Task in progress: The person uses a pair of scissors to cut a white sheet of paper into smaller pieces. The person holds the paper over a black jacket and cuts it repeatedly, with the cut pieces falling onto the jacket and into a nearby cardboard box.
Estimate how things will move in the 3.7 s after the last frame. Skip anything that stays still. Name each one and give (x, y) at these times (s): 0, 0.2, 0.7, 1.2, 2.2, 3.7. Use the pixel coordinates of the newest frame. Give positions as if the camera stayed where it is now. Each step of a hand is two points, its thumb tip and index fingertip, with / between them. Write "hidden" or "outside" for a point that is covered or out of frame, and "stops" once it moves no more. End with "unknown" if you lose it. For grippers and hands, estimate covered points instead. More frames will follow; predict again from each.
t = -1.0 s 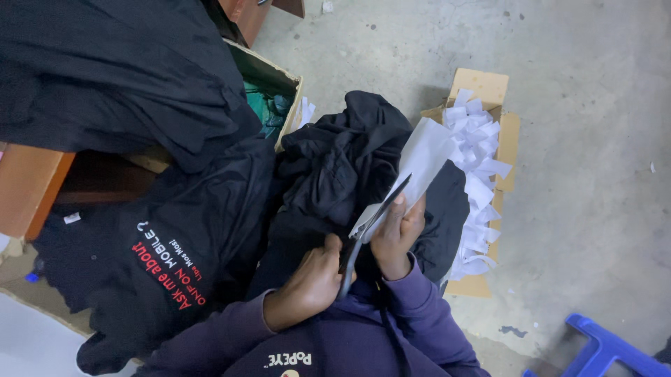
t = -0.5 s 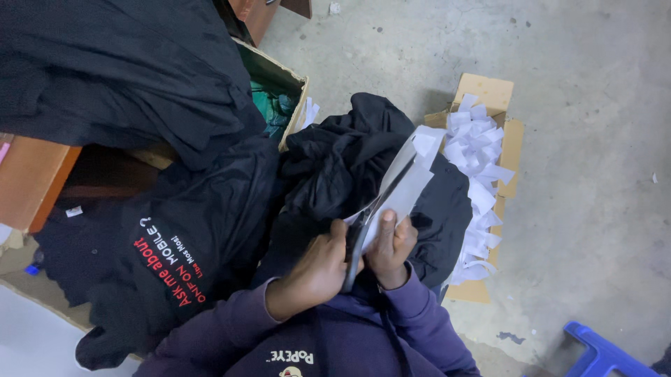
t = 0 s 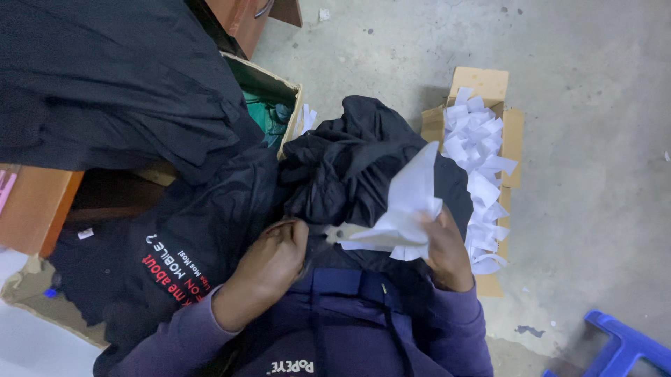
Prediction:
large black-handled scissors: (333, 235) (333, 252) (345, 247) (349, 247) (335, 261) (356, 263)
white sheet of paper: (409, 207) (435, 203) (416, 206) (404, 218) (433, 241) (416, 248)
left hand: (294, 257)/(297, 248) (300, 286)/(302, 272) (319, 287)/(313, 268) (334, 299)/(324, 279) (297, 293)/(303, 273) (327, 302)/(323, 284)
right hand: (423, 220)/(411, 211) (426, 218)/(426, 219) (398, 235)/(404, 242) (377, 252)/(380, 263) (422, 231)/(432, 231) (389, 263)/(395, 272)

